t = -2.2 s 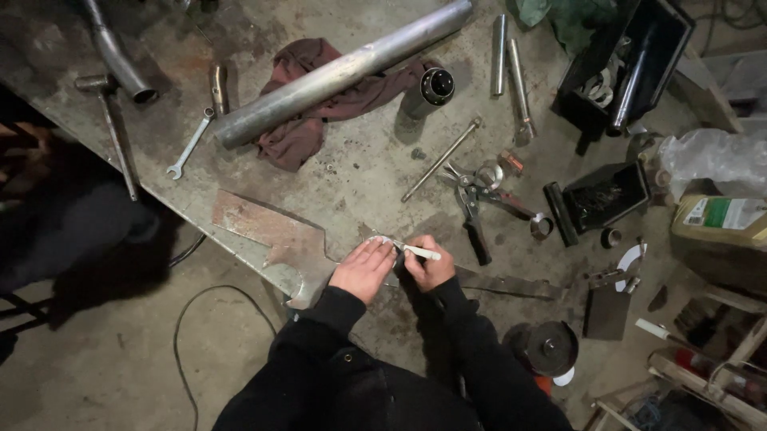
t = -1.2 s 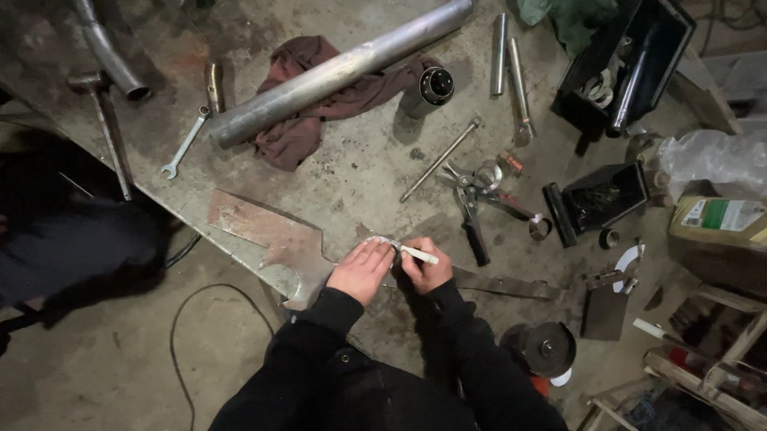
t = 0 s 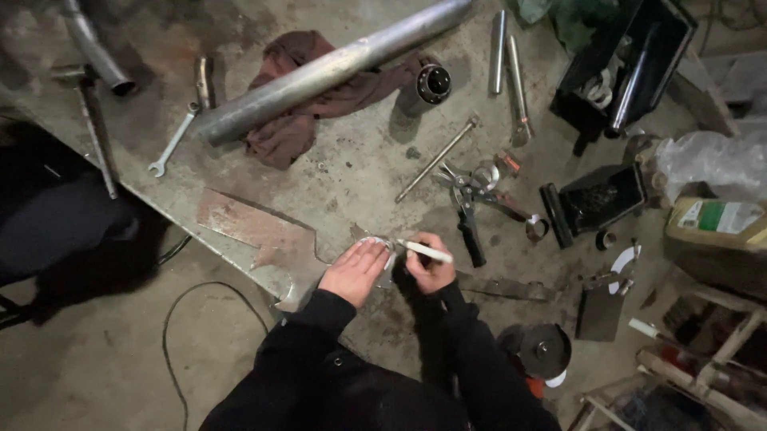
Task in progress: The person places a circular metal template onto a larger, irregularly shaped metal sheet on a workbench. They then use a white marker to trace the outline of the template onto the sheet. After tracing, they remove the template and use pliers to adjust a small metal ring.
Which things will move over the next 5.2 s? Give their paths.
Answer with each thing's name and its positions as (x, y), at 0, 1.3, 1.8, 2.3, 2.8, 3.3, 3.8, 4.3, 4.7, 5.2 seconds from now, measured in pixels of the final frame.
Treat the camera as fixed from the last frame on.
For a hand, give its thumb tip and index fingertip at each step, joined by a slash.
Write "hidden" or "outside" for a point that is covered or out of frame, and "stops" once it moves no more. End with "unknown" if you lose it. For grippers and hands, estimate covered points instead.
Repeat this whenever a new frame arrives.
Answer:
white marker pen: (427, 250) (414, 265) stops
right hand: (409, 252)/(413, 246) (399, 258)/(404, 251) (400, 258)/(403, 249) (402, 259)/(407, 251) (401, 259)/(404, 251) (403, 258)/(406, 252) (404, 260)/(406, 253) (404, 260)/(406, 256) stops

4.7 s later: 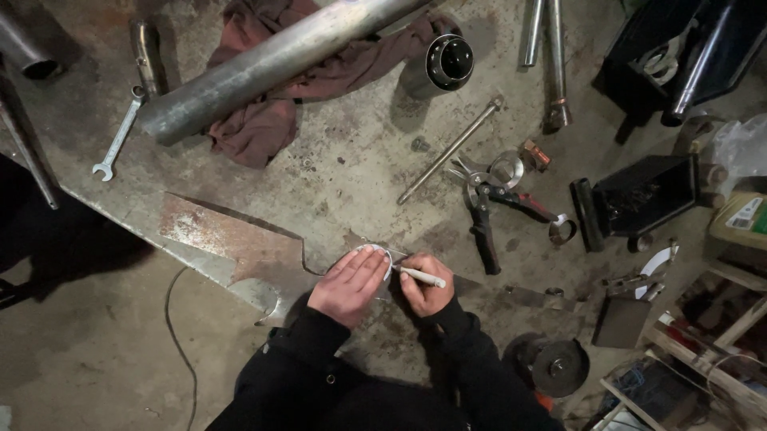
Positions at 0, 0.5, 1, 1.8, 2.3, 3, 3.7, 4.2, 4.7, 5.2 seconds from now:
white marker pen: (421, 275) (419, 277) (418, 277) (414, 282) (414, 282) (420, 263) (417, 263) (415, 262) (411, 260) (407, 258)
right hand: (405, 272)/(406, 267) (404, 275)/(406, 269) (404, 277)/(406, 271) (399, 281)/(400, 275) (399, 284)/(400, 279) (401, 260)/(407, 254) (399, 258)/(404, 252) (397, 257)/(403, 252) (392, 255)/(399, 249) (388, 254)/(396, 247)

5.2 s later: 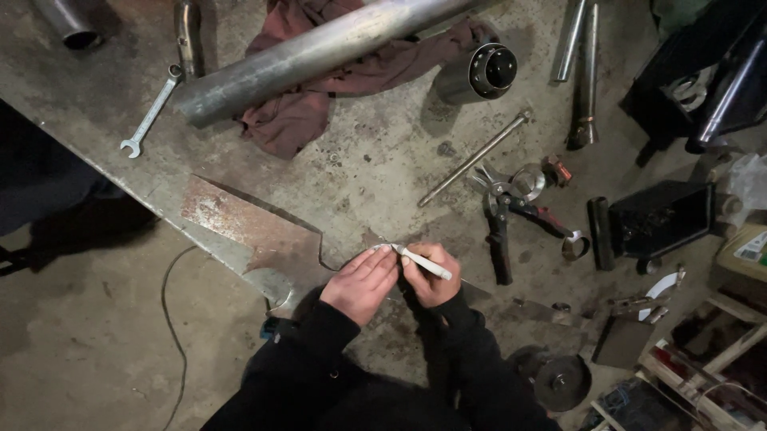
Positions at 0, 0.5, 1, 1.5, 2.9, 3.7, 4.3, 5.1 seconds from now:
white marker pen: (424, 262) (430, 258) (426, 257) (426, 256) (443, 251) (407, 258) stops
right hand: (405, 257)/(414, 250) (409, 253)/(416, 248) (407, 252)/(413, 248) (406, 252)/(412, 247) (421, 247)/(428, 241) (389, 257)/(393, 247) stops

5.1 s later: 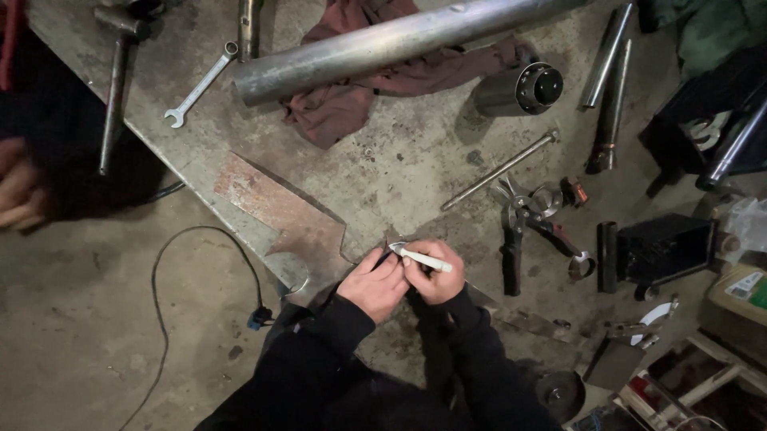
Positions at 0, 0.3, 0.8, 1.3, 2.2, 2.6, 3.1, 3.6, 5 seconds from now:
white marker pen: (424, 259) (478, 257) (453, 292) (453, 297) (435, 301) (438, 302) (441, 301) (444, 299) (436, 298)
white ring-shaped template: (393, 261) (401, 260) (405, 261) (404, 263) (405, 263) (410, 269) (412, 267) (414, 265) (416, 272)
left hand: (400, 289)/(406, 268) (398, 287)/(415, 261) (398, 287)/(420, 260) (398, 282)/(418, 261) (397, 282)/(417, 260) (397, 288)/(420, 268) (400, 289)/(413, 287) stops
right hand: (406, 257)/(409, 249) (459, 258)/(464, 251) (438, 292)/(442, 285) (436, 295)/(440, 288) (426, 300)/(423, 282) (428, 300)/(425, 284) (431, 294)/(429, 283) (434, 292)/(432, 283) (427, 296)/(431, 286)

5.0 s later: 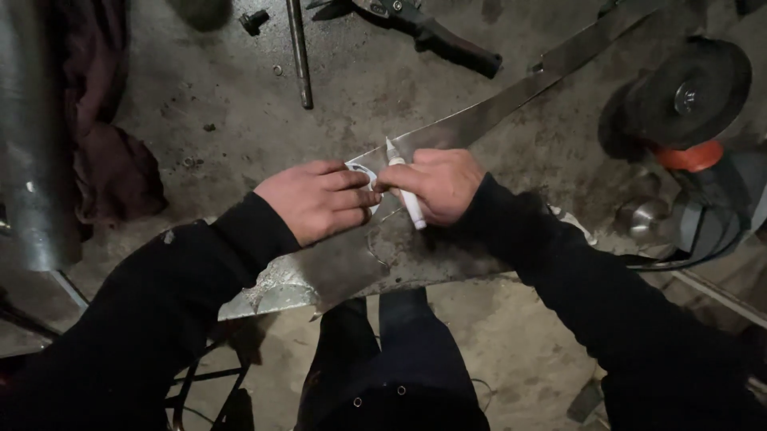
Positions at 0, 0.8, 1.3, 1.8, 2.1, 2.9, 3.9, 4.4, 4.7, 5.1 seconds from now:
white marker pen: (405, 186) (424, 210) (420, 208) (423, 209) (424, 211) (422, 213) (413, 224) (412, 225) (408, 228) (404, 231)
right hand: (394, 195)/(386, 182) (405, 205)/(409, 193) (398, 205)/(404, 192) (401, 206)/(406, 195) (402, 208)/(405, 199) (398, 210)/(401, 200) (390, 220)/(392, 210) (389, 219)/(391, 210) (386, 222)/(388, 212) (381, 226)/(383, 217)

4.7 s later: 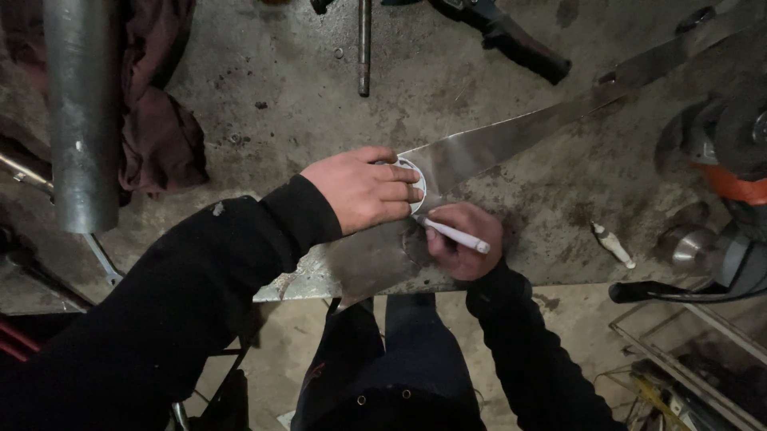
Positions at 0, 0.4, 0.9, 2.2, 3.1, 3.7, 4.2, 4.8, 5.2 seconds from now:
white marker pen: (453, 233) (449, 236) (441, 239) (638, 278) (499, 153) (441, 186) (442, 179) stops
left hand: (388, 212)/(404, 206) (388, 212)/(404, 206) (388, 210)/(403, 206) (393, 241)/(394, 233) (444, 274)/(410, 232) (450, 256)/(408, 216) (455, 255)/(416, 216) stops
right hand: (430, 224)/(435, 215) (424, 228)/(430, 219) (417, 238)/(421, 224) (598, 265)/(612, 252) (484, 168)/(475, 155) (438, 199)/(418, 194) (437, 196)/(420, 186) (439, 186)/(415, 182) (439, 184)/(418, 181)

